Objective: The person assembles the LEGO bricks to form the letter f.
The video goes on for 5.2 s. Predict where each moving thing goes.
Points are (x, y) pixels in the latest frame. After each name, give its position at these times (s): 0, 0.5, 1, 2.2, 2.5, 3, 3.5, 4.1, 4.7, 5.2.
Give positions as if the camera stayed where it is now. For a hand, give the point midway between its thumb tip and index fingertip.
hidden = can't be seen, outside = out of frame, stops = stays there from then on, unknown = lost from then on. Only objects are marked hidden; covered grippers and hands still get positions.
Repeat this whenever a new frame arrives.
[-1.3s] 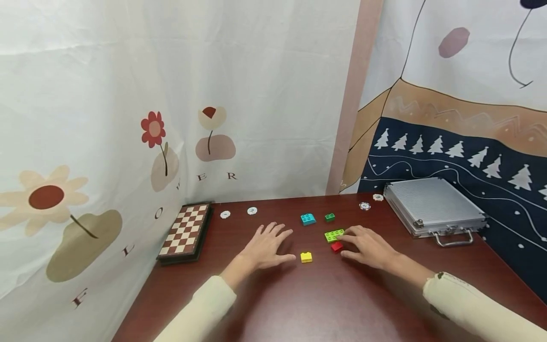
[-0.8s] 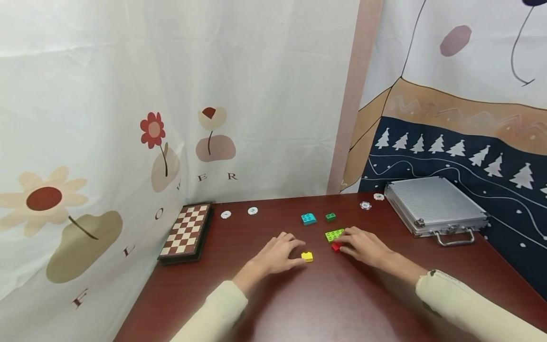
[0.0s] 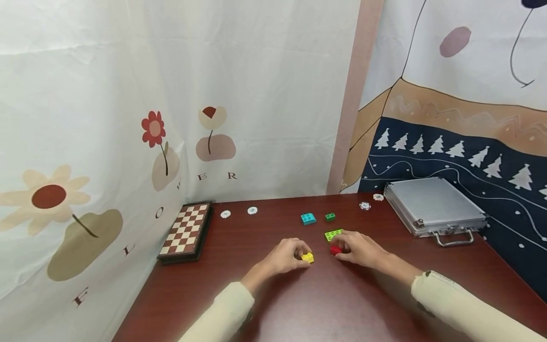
small red LEGO brick: (336, 250) (336, 250) (334, 252) (310, 250) (311, 251) (309, 251) stops
right hand: (327, 252) (327, 251) (324, 254) (302, 255) (301, 255) (299, 255) (299, 256) (317, 239) (328, 236) (325, 237)

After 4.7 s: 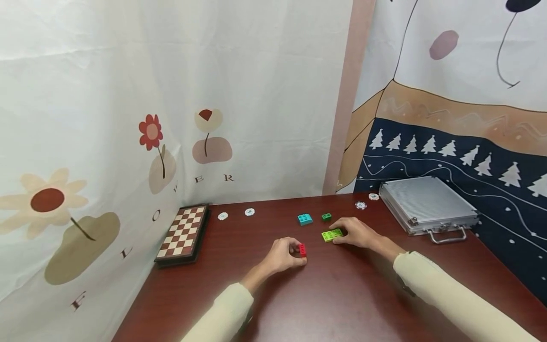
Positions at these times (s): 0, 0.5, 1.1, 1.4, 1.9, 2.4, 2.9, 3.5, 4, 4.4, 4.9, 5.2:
long lime green LEGO brick: (332, 235) (331, 234) (323, 232) (316, 235) (307, 244) stops
right hand: (324, 236) (322, 237) (313, 236) (307, 239) (298, 248) (292, 250) (292, 250) (293, 250) (301, 235) (318, 220) stops

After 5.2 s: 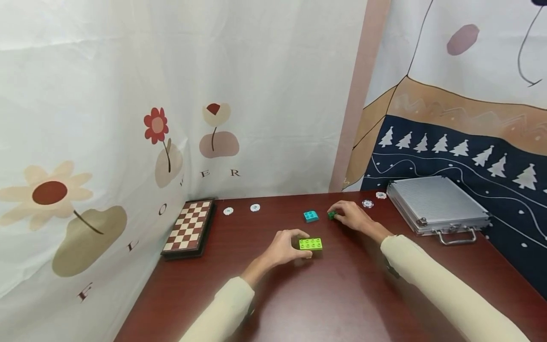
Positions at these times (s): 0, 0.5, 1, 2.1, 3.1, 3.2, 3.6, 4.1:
small dark green LEGO brick: (332, 215) (332, 216) (332, 218) (327, 215) (308, 236) (308, 238) stops
right hand: (325, 215) (325, 217) (324, 218) (320, 216) (300, 238) (299, 239) (297, 241) (295, 243)

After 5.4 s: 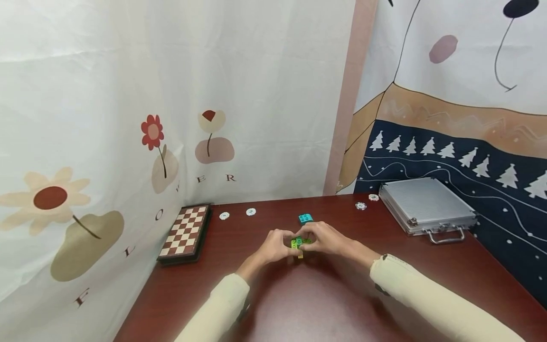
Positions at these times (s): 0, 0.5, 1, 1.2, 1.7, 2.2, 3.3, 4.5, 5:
turquoise LEGO brick: (306, 218) (306, 218) (306, 218) (304, 219) (304, 218) (304, 218) (309, 216) (302, 234) (300, 235)
right hand: (290, 244) (288, 244) (296, 228) (300, 224) (301, 218) (297, 218) (299, 219) (292, 239) (290, 240)

